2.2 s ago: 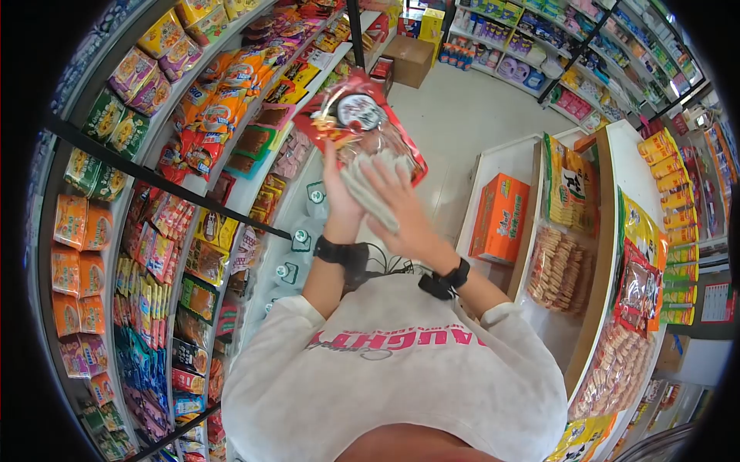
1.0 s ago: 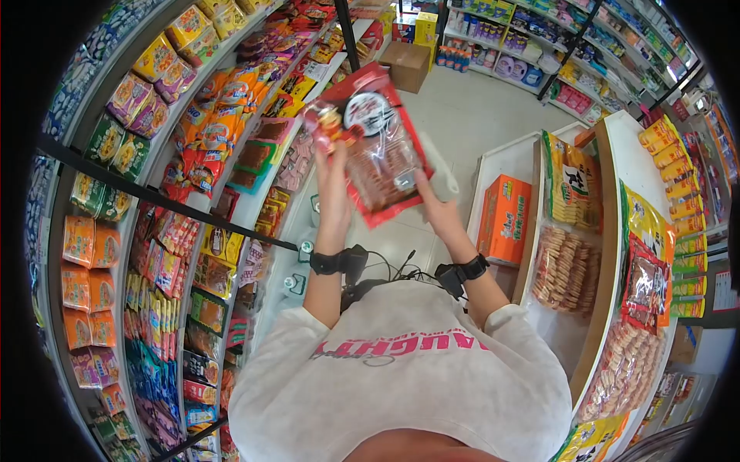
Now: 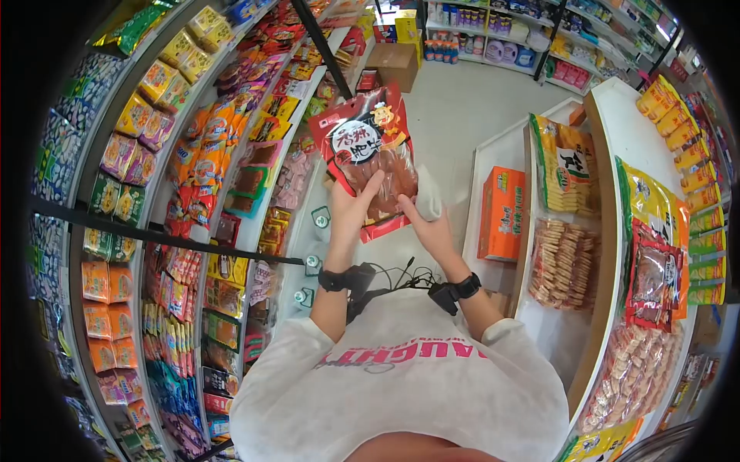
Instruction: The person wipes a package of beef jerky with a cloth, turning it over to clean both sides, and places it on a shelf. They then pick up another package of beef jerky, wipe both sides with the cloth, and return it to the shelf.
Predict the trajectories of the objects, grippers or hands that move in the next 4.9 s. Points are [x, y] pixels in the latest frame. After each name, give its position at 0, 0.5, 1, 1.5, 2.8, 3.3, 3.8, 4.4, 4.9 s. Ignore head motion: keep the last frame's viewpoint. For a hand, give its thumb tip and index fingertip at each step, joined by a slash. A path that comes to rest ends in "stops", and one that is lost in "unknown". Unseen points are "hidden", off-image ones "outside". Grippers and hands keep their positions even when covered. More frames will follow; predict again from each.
red beef jerky package: [370, 161] [424, 169] [450, 153] [412, 134] [463, 141] [520, 200] [524, 188] [584, 190] [621, 246]
pale grey wiping cloth: [428, 193] [487, 176] [500, 188] [392, 158] [506, 212] [565, 227] [555, 267] [596, 279] [610, 349]
left hand: [383, 175]/[375, 162] [424, 185]/[409, 161] [435, 170]/[423, 132] [369, 125]/[406, 128] [445, 151]/[454, 135] [499, 225]/[514, 217] [511, 186]/[519, 184] [580, 245]/[589, 229] [623, 261]/[631, 246]
right hand: [403, 202]/[406, 191] [457, 170]/[465, 157] [467, 177]/[482, 152] [381, 173]/[413, 136] [497, 192]/[505, 186] [545, 219]/[583, 215] [540, 251]/[560, 232] [577, 275]/[619, 283] [609, 332]/[620, 327]

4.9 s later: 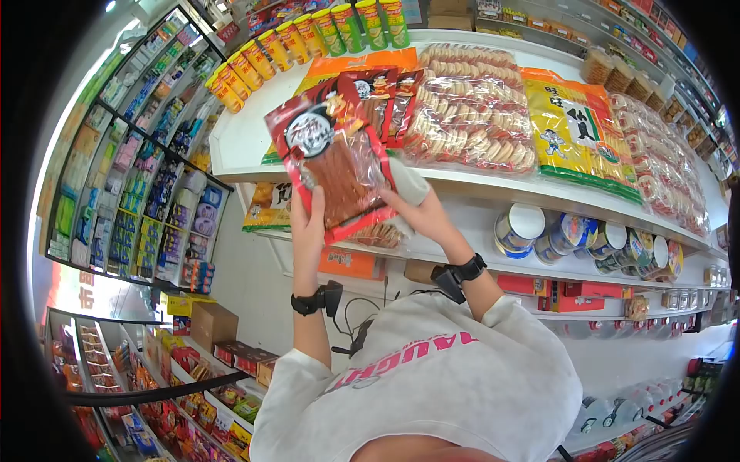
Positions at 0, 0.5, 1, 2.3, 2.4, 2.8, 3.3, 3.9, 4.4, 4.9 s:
red beef jerky package: [333, 159] [379, 105] [379, 105] hidden hidden hidden hidden hidden hidden hidden
pale grey wiping cloth: [407, 184] [427, 112] [268, 313] [257, 412] [260, 426] outside outside stops
left hand: [313, 190]/[305, 175] [331, 242]/[335, 230] [273, 386]/[276, 375] [264, 416]/[277, 433] [269, 429]/[285, 444] outside outside outside outside outside
right hand: [384, 195]/[384, 175] [408, 125]/[422, 107] [267, 318]/[265, 304] [255, 408]/[258, 402] [259, 427]/[263, 421] outside outside outside outside outside

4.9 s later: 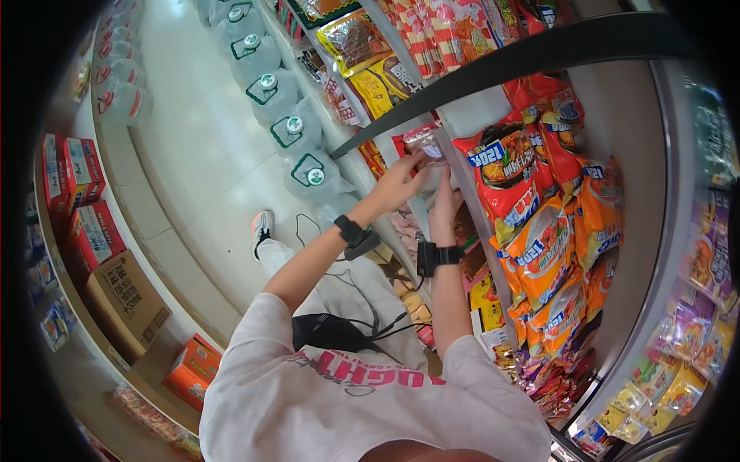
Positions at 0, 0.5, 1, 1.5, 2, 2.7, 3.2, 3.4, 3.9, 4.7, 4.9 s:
red beef jerky package: [422, 147] [357, 228] [301, 337] outside outside outside outside outside outside outside outside
pale grey wiping cloth: [435, 179] [393, 296] [449, 425] outside outside hidden outside hidden outside outside outside
left hand: [426, 175]/[421, 152] [328, 223]/[347, 219] [214, 321]/[304, 314] outside unknown
right hand: [446, 168]/[450, 164] [383, 281]/[389, 262] [421, 417]/[508, 412] outside outside unknown

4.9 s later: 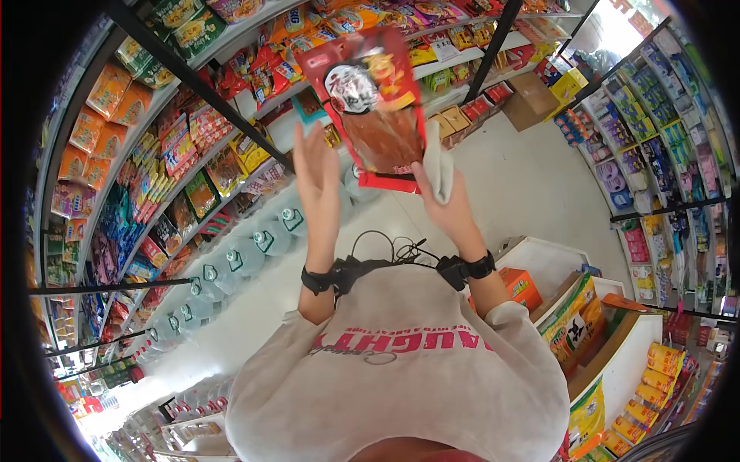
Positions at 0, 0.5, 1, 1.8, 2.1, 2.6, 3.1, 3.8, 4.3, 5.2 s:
red beef jerky package: [370, 111] [327, 148] [346, 145] [386, 165] [389, 161] [385, 163] [400, 184] [439, 163] [447, 166] [422, 174]
pale grey wiping cloth: [437, 162] [384, 144] [395, 135] [380, 146] [377, 164] [443, 150] [461, 181] [470, 168] [519, 190] [485, 161]
left hand: [324, 151]/[307, 123] [291, 160]/[327, 129] [308, 164]/[342, 133] [376, 173]/[390, 173] [392, 179]/[402, 185] [351, 165]/[375, 158] [362, 164]/[387, 164] [419, 151]/[444, 146] [429, 132]/[443, 130] [395, 178]/[406, 167]
right hand: [407, 183]/[412, 154] [379, 165]/[387, 121] [380, 159]/[390, 114] [382, 163]/[370, 133] [375, 178]/[366, 154] [442, 137]/[426, 133] [444, 177]/[439, 170] [462, 183]/[484, 142] [513, 190]/[502, 184] [464, 144]/[467, 142]

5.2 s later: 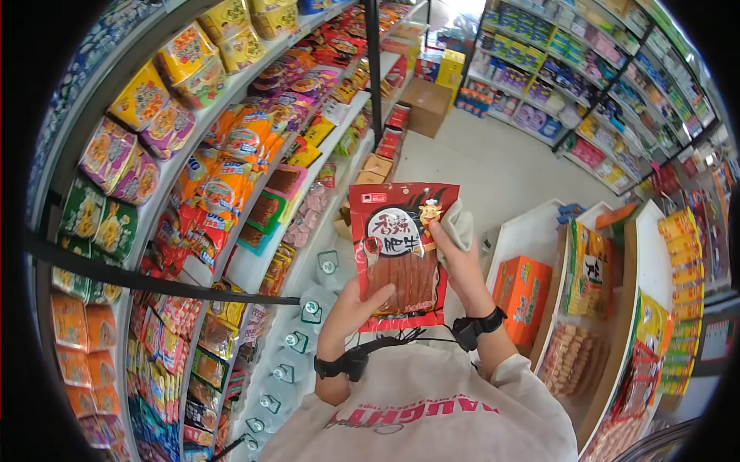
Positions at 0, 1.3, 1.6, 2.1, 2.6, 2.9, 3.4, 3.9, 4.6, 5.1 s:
red beef jerky package: [400, 255] [492, 234] [550, 262] [611, 334] [637, 388] [637, 388] [637, 388] hidden hidden hidden
pale grey wiping cloth: [459, 225] [563, 293] [580, 330] [607, 409] [618, 454] [625, 409] [623, 342] [465, 264] [382, 192] [318, 236]
left hand: [393, 288]/[393, 270] [500, 264]/[503, 253] [555, 316]/[552, 295] [602, 366]/[611, 348] [631, 390]/[643, 369] [614, 393]/[615, 393] [496, 425]/[493, 428] [308, 427]/[283, 432] [277, 255]/[283, 257] [269, 311]/[275, 307]
right hand: [434, 224]/[432, 216] [560, 292]/[553, 271] [572, 325]/[575, 308] [611, 393]/[614, 389] [623, 443]/[624, 445] [612, 418]/[631, 410] [626, 345]/[635, 339] [463, 266]/[475, 248] [380, 191]/[382, 190] [312, 234]/[309, 229]

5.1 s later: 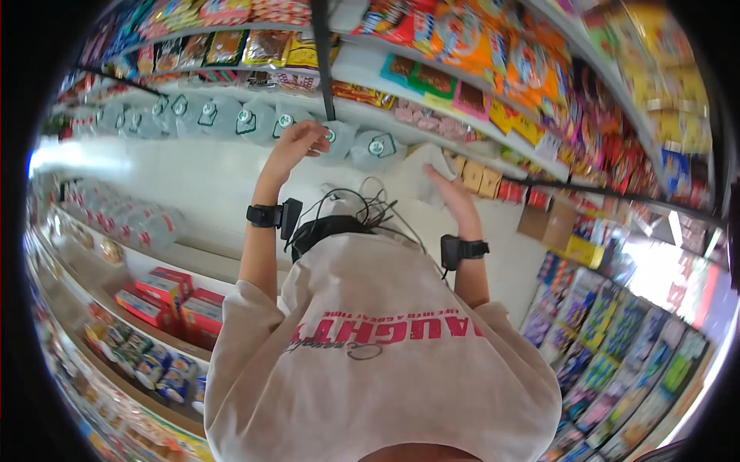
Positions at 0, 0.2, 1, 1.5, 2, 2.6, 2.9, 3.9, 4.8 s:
red beef jerky package: hidden hidden [357, 38] [364, 26] [356, 45] [338, 89] [322, 93] [432, 172] [203, 185]
pale grey wiping cloth: [425, 172] [400, 142] [391, 50] [389, 39] [393, 55] [385, 98] [372, 117] [473, 222] [216, 206]
left hand: [319, 130]/[326, 135] [298, 116]/[308, 118] [354, 61]/[352, 57] [363, 37]/[356, 34] [365, 57]/[360, 56] [315, 108]/[329, 120] [304, 112]/[324, 112] [346, 178]/[395, 147] [172, 192]/[222, 155]
right hand: [428, 168]/[431, 156] [400, 140]/[403, 134] [395, 53]/[392, 45] [394, 41]/[396, 37] [389, 46]/[391, 47] [374, 95]/[377, 88] [360, 118]/[363, 107] [454, 217]/[449, 209] [209, 230]/[210, 184]

